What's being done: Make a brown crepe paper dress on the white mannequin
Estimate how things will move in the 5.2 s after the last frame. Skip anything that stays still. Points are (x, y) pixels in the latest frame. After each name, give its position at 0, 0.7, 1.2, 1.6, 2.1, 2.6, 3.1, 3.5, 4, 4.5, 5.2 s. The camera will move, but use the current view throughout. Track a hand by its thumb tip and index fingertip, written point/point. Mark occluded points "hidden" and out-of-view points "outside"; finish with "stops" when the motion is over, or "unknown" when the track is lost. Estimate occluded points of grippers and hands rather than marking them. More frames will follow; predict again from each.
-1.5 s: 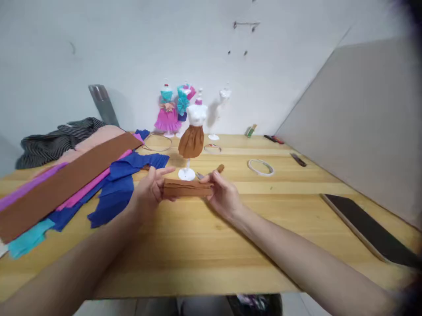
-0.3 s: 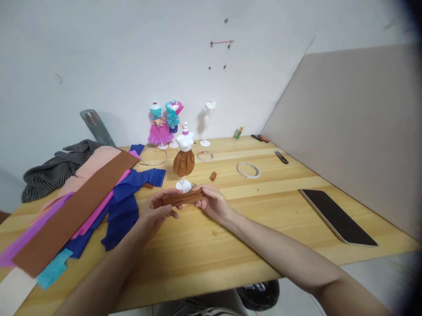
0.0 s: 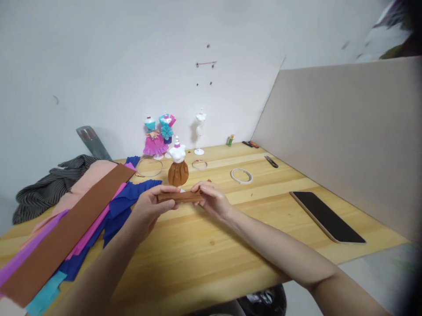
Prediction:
folded brown crepe paper strip: (179, 197) (169, 178) (146, 168) (158, 171) (171, 174) (178, 175) (179, 178) (180, 176) (178, 172) stops
white mannequin with brown skirt: (178, 166) (178, 166) (175, 165) (179, 159) (177, 154) stops
left hand: (179, 202)/(179, 191) (166, 180)/(165, 177) (141, 173)/(138, 170) unknown
right hand: (200, 187)/(194, 190) (195, 163)/(187, 173) (173, 187)/(172, 182) (176, 181)/(178, 182) (189, 160)/(179, 164) (181, 181)/(178, 174) (184, 173)/(184, 174) (184, 170)/(186, 173) (186, 170)/(185, 169) stops

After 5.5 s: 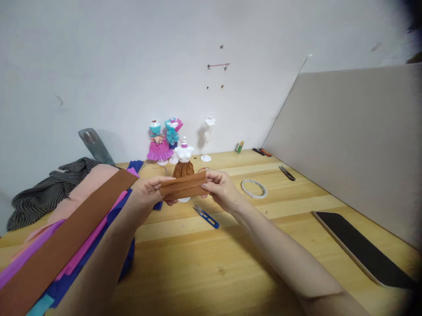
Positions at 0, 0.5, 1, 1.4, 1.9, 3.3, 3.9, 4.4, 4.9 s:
folded brown crepe paper strip: (184, 186) (182, 192) (180, 190) (179, 184) (174, 184) (178, 196) (175, 196) (175, 194) (179, 197)
left hand: (173, 189)/(177, 182) (168, 191)/(172, 186) (165, 190)/(170, 187) (159, 185)/(168, 179) (183, 191)/(178, 179) (178, 188)/(173, 197) (176, 187)/(167, 198) (177, 187)/(169, 196) (178, 186)/(174, 196)
right hand: (199, 184)/(195, 181) (202, 189)/(201, 186) (204, 194)/(199, 187) (198, 191)/(194, 179) (192, 191)/(190, 187) (187, 195)/(192, 201) (190, 204)/(194, 206) (192, 203)/(199, 207) (182, 204)/(193, 206)

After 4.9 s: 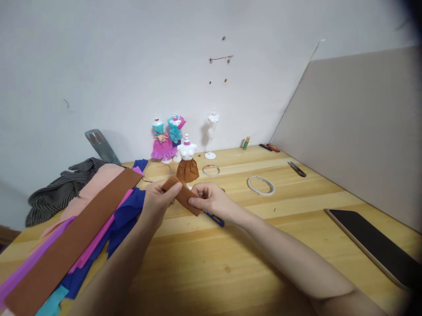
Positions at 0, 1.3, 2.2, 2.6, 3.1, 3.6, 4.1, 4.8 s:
folded brown crepe paper strip: (183, 195) (179, 193) (170, 238) (180, 254) (191, 267) (191, 277) (189, 265) (184, 244)
blue thread snips: (214, 218) (214, 218) (204, 216) (201, 214) (200, 237) (202, 243) stops
left hand: (181, 184)/(178, 194) (184, 192)/(184, 194) (172, 228)/(170, 230) (183, 242)/(184, 240) (195, 256)/(193, 260) (202, 265)/(198, 267) (194, 248)/(192, 256) (182, 233)/(182, 237)
right hand: (186, 202)/(197, 204) (189, 197)/(189, 193) (208, 219)/(203, 212) (207, 217)/(201, 213) (195, 247)/(192, 232) (192, 250)/(200, 249) (196, 242)/(199, 245) (192, 250)/(199, 246)

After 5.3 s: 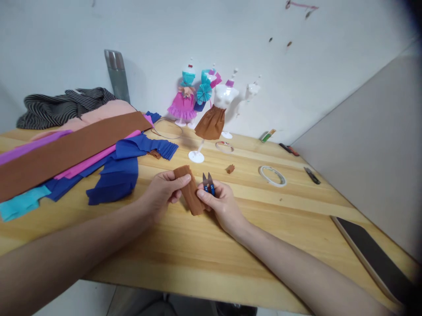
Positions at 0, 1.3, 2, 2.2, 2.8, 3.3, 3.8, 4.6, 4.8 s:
folded brown crepe paper strip: (189, 190) (195, 191) (195, 193) (195, 188) (190, 181) (180, 169) stops
blue thread snips: (209, 186) (213, 184) (213, 184) (214, 182) (211, 184) (211, 175) (208, 176) (204, 181) (204, 181)
left hand: (195, 177)/(190, 183) (194, 176)/(188, 190) (199, 186)/(187, 198) (197, 183)/(185, 196) (192, 176)/(187, 184) (182, 168)/(187, 169) (181, 167)/(187, 168) (186, 170)/(190, 171) (185, 170)/(189, 172)
right hand: (196, 191)/(200, 195) (200, 186)/(203, 191) (200, 186)/(203, 191) (204, 185)/(204, 191) (196, 190)/(200, 190) (211, 178)/(201, 174) (210, 179)/(205, 188) (205, 183)/(207, 197) (204, 183)/(205, 195)

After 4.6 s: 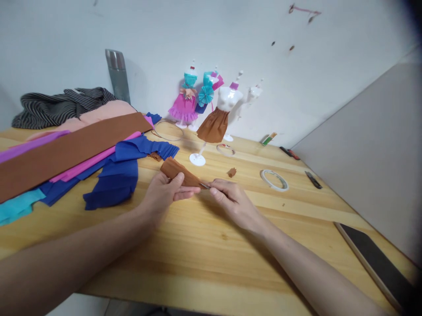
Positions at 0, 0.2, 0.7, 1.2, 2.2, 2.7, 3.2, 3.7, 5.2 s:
blue thread snips: (207, 186) (206, 186) (207, 186) (206, 186) (215, 181) (214, 188) (213, 188) (218, 191) (205, 185)
left hand: (188, 174)/(192, 175) (187, 174)/(191, 176) (187, 175)/(190, 176) (189, 175)/(193, 179) (181, 172)/(187, 173) (182, 171)/(186, 172) (188, 170)/(189, 174) (199, 189)/(195, 190) (189, 178)/(181, 188)
right hand: (208, 188)/(210, 202) (207, 188)/(207, 201) (208, 189)/(209, 202) (207, 188)/(209, 202) (216, 187)/(212, 188) (210, 191)/(207, 193) (210, 191)/(209, 194) (201, 195)/(204, 195) (207, 188)/(204, 201)

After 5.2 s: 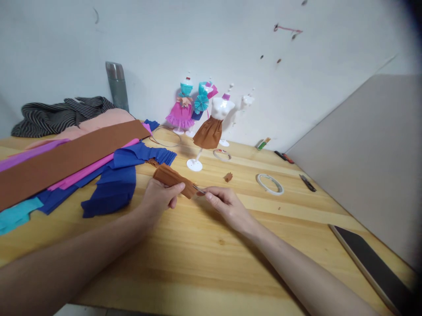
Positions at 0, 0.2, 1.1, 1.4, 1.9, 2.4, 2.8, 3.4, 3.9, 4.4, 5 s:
folded brown crepe paper strip: (176, 181) (177, 181) (181, 185) (182, 186) (182, 187) (182, 187) (181, 186) (181, 187) (181, 186) (181, 186) (184, 189)
left hand: (186, 184)/(178, 193) (187, 185)/(179, 195) (191, 190)/(188, 196) (191, 190)/(188, 196) (192, 191)/(189, 196) (192, 192)/(190, 196) (191, 190)/(189, 196) (191, 192)/(190, 196) (192, 191)/(190, 195) (192, 191)/(189, 196) (195, 194)/(190, 198)
right hand: (203, 193)/(201, 207) (202, 194)/(198, 205) (202, 193)/(212, 210) (203, 193)/(212, 211) (203, 193)/(212, 210) (202, 194)/(212, 211) (203, 194)/(213, 211) (202, 194)/(213, 211) (202, 194)/(213, 210) (205, 193)/(214, 208) (203, 194)/(212, 211)

